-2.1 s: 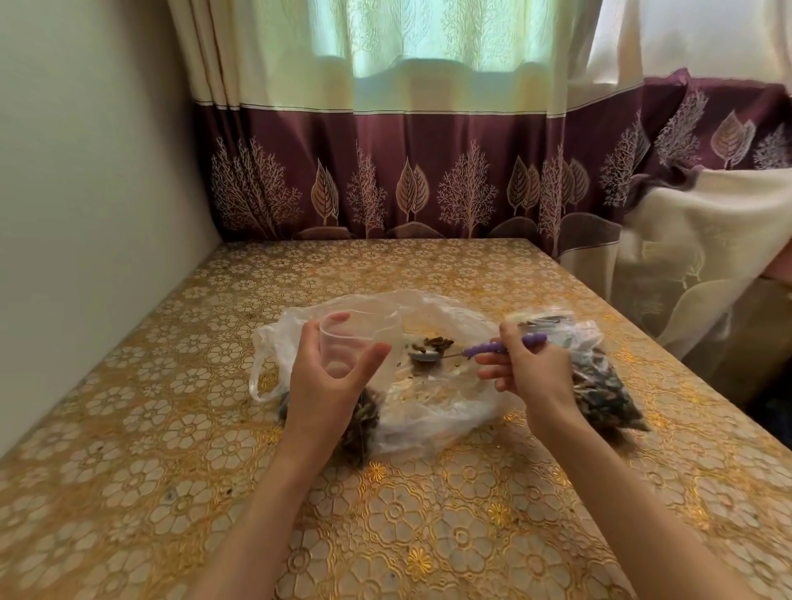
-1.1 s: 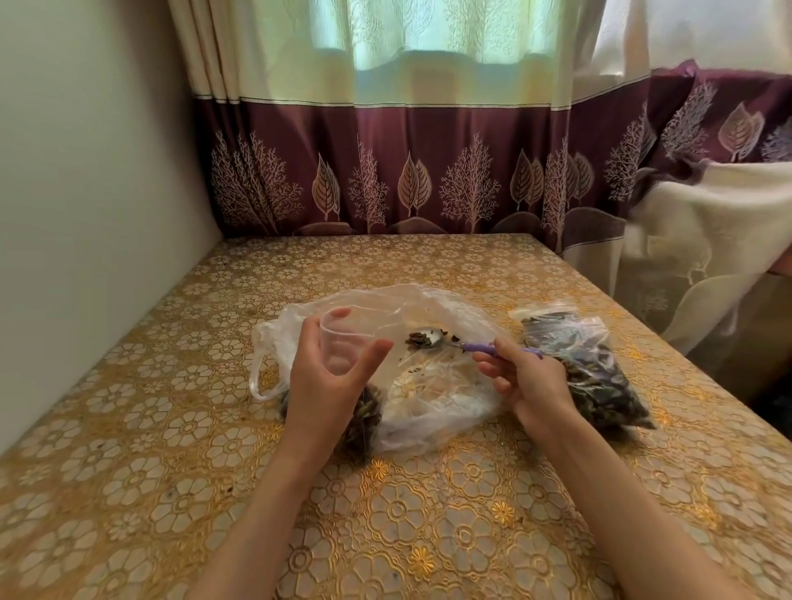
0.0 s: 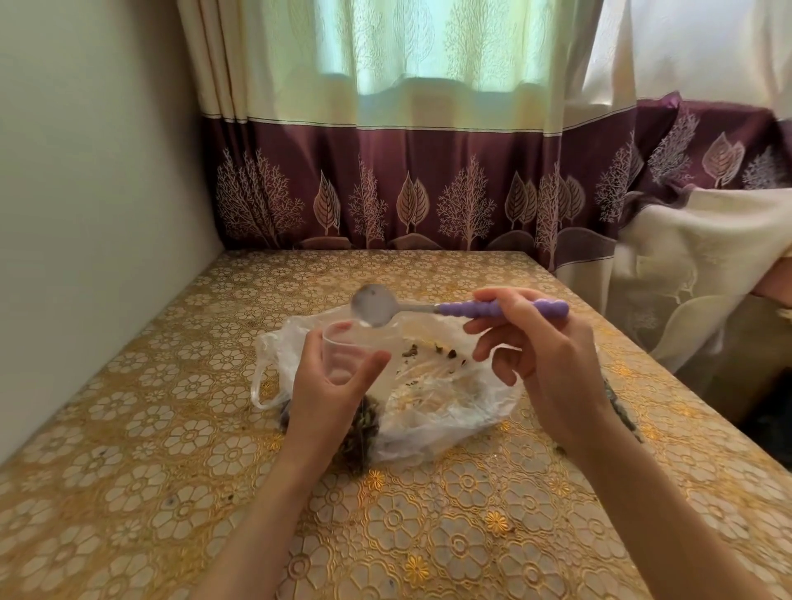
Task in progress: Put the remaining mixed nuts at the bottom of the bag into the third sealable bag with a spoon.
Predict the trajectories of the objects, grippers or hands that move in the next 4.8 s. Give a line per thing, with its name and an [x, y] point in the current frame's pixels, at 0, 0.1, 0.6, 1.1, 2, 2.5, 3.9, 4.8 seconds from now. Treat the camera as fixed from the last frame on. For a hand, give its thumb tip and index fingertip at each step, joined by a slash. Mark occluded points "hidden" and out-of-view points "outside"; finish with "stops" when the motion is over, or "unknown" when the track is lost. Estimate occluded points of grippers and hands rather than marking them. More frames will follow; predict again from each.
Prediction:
metal spoon with purple handle: [458, 309] [485, 298] [493, 364] [512, 370] [500, 371] [488, 365] [440, 336] [454, 342]
left hand: [390, 354]/[356, 320] [392, 355]/[356, 320] [392, 357]/[360, 322] [390, 385]/[355, 321] [405, 387]/[372, 343] [405, 387]/[372, 342] [393, 368]/[356, 338] [384, 364]/[345, 339]
right hand: [497, 292]/[472, 304] [529, 278]/[495, 301] [515, 330]/[491, 364] [544, 342]/[510, 366] [516, 352]/[496, 364] [512, 339]/[487, 369] [475, 335]/[456, 332] [472, 320]/[452, 344]

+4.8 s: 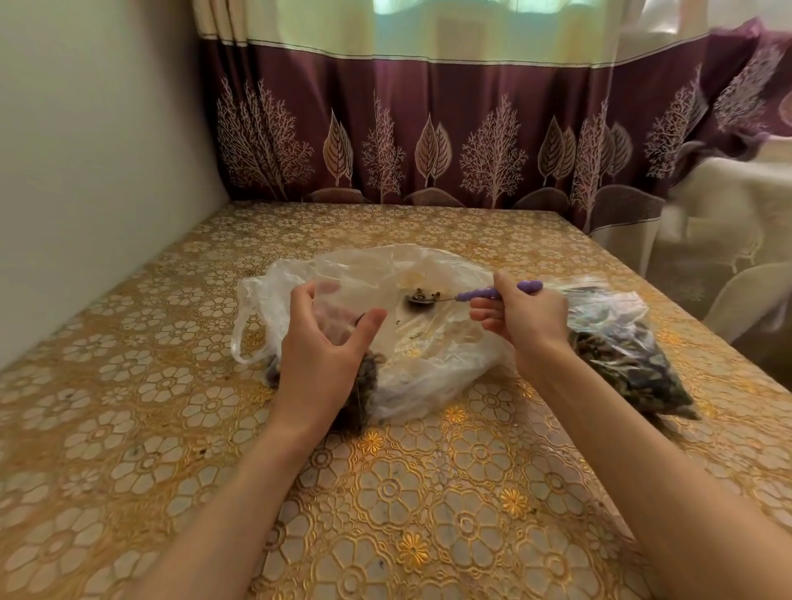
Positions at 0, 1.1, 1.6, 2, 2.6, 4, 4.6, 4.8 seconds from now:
metal spoon with purple handle: [473, 294] [487, 265] [465, 251] [497, 281] [479, 296] [492, 285] [459, 323] [445, 334]
partly filled small zip bag: [348, 350] [348, 350] [347, 350] [347, 345] [355, 347] [296, 298] [291, 301] [289, 301]
left hand: [387, 309]/[343, 280] [392, 312]/[343, 278] [394, 309]/[345, 276] [369, 300]/[339, 279] [373, 301]/[350, 289] [294, 250]/[282, 245] [283, 253]/[264, 245] [282, 251]/[268, 249]
right hand: [495, 270]/[470, 296] [518, 243]/[498, 272] [500, 235]/[476, 238] [526, 247]/[498, 282] [497, 281]/[474, 297] [523, 252]/[495, 284] [481, 295]/[460, 329] [480, 307]/[455, 334]

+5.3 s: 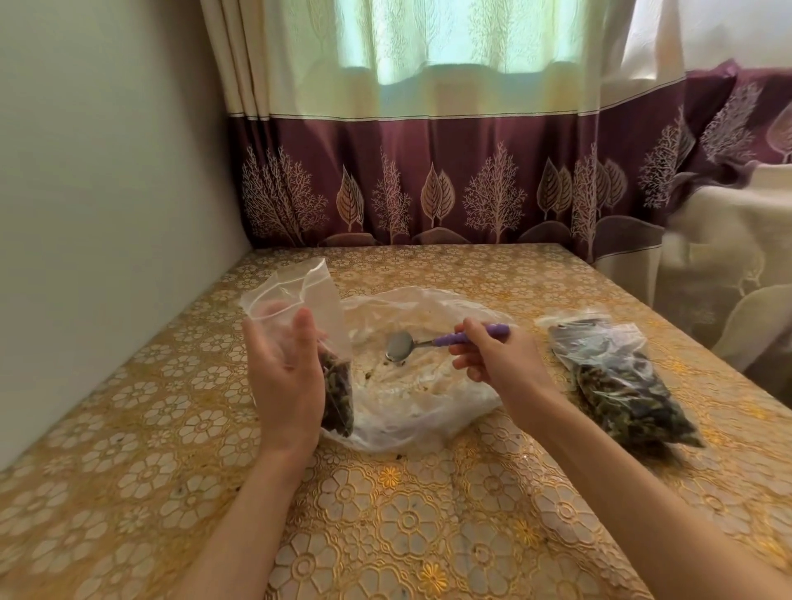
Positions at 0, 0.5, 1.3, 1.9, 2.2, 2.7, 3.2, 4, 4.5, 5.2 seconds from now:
metal spoon with purple handle: [447, 340] [411, 369] [462, 263] [447, 252] [480, 305] [437, 348] [400, 362] [408, 357] [419, 365] [384, 387]
partly filled small zip bag: [312, 349] [306, 346] [336, 370] [337, 368] [316, 346] [242, 380] [237, 399] [248, 398] [245, 400] [252, 404]
large translucent plastic bag: [408, 370] [408, 370] [408, 370] [408, 370] [408, 370] [396, 367] [381, 373] [385, 393] [388, 396] [393, 404]
left hand: [305, 308]/[294, 309] [296, 306]/[285, 304] [359, 325]/[327, 311] [352, 322]/[323, 309] [320, 294]/[298, 291] [237, 324]/[240, 316] [235, 335]/[244, 339] [239, 340]/[248, 340] [236, 339]/[247, 341] [239, 343]/[273, 373]
right hand: [463, 320]/[448, 340] [427, 342]/[413, 369] [504, 233]/[477, 262] [490, 227]/[463, 249] [517, 271]/[491, 296] [455, 313]/[441, 345] [422, 320]/[398, 369] [439, 308]/[420, 345] [449, 315]/[430, 351] [400, 338]/[390, 384]

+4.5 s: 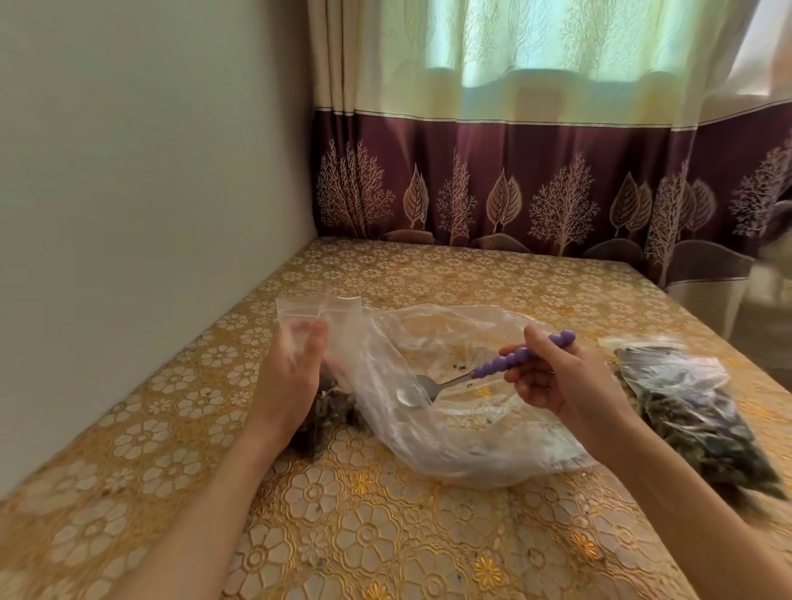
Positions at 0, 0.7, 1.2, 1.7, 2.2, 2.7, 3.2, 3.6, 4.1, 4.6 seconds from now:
metal spoon with purple handle: [486, 369] [453, 385] [457, 389] [503, 374] [477, 276] [465, 285] [464, 349] [481, 352] [465, 376] [447, 366]
partly filled small zip bag: [321, 376] [327, 381] [326, 382] [329, 380] [338, 383] stops
large translucent plastic bag: [465, 393] [472, 401] [478, 400] [488, 398] [485, 400] [482, 398] [489, 398] stops
left hand: [321, 320]/[325, 323] [325, 324]/[345, 356] [330, 325]/[353, 354] [340, 330]/[347, 330] [358, 349]/[350, 332] [352, 347]/[345, 326] [328, 332]/[351, 345] [334, 330]/[358, 355] [340, 322]/[378, 350] [337, 326]/[361, 369]
right hand: [523, 324]/[499, 356] [473, 339]/[459, 382] [482, 368]/[464, 389] [539, 354]/[514, 373] [532, 243]/[494, 277] [517, 261]/[478, 283] [487, 320]/[467, 346] [516, 313]/[488, 346] [489, 333]/[471, 377] [464, 327]/[444, 371]

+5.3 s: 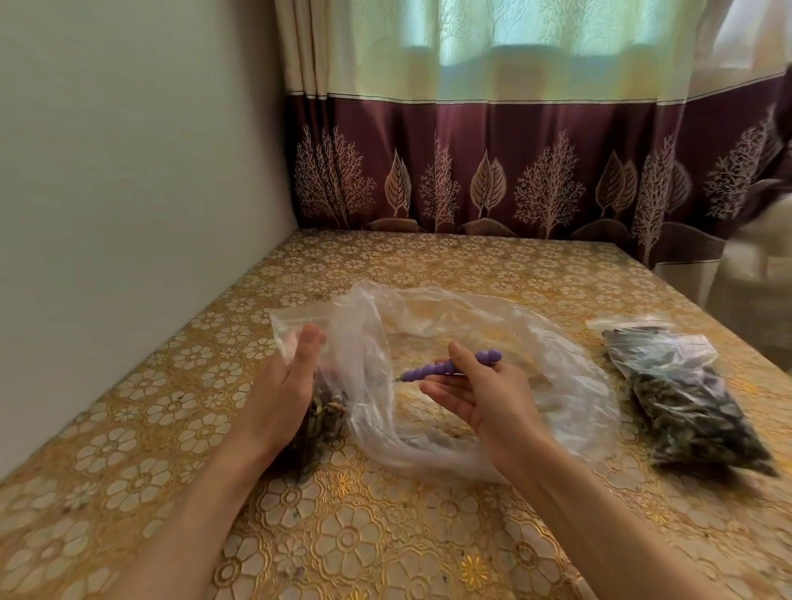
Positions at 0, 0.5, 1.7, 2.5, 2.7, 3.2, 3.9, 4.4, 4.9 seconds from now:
metal spoon with purple handle: [431, 370] [439, 371] [431, 285] [514, 376] [502, 387] [527, 386] [498, 387] [542, 298] [473, 305]
partly filled small zip bag: [316, 385] [317, 386] [322, 379] [334, 352] [382, 383] [370, 388] stops
large translucent plastic bag: [469, 382] [470, 383] [468, 389] [482, 393] stops
left hand: [313, 324]/[353, 329] [316, 326]/[342, 340] [338, 338]/[332, 325] [327, 298]/[331, 287] [399, 326]/[397, 319] [377, 333]/[389, 330] [375, 331]/[377, 323] [404, 354]/[381, 331] [413, 347]/[385, 331]
right hand: [448, 346]/[425, 374] [463, 352]/[439, 373] [482, 256]/[448, 281] [556, 311]/[531, 351] [538, 324]/[520, 362] [554, 318]/[540, 365] [537, 338]/[516, 373] [601, 264]/[565, 297] [529, 271]/[494, 295]

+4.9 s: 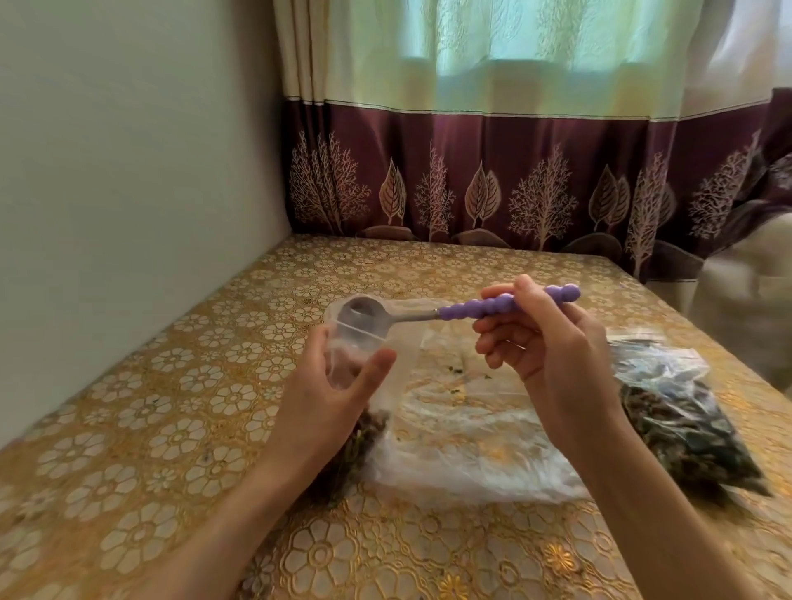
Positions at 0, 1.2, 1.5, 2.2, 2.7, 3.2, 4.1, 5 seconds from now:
metal spoon with purple handle: [459, 310] [468, 364] [498, 327] [472, 359] [510, 362] [484, 376] [470, 382] [421, 264]
partly filled small zip bag: [355, 396] [253, 357] [251, 364] [251, 364] [251, 364] [251, 364] [249, 352] [285, 368]
large translucent plastic bag: [467, 403] [467, 403] [471, 403] [485, 392] [465, 404] [465, 400] [460, 409] [460, 409]
left hand: [395, 351]/[369, 335] [308, 291]/[271, 256] [392, 360]/[339, 295] [381, 310]/[411, 260] [387, 360]/[361, 310] [375, 360]/[358, 306] [301, 302]/[226, 264] [327, 369]/[280, 310]
right hand: [517, 277]/[481, 301] [504, 339]/[466, 353] [503, 343]/[500, 322] [473, 368]/[468, 341] [536, 334]/[502, 360] [530, 330]/[486, 373] [501, 365]/[471, 383] [476, 231]/[426, 269]

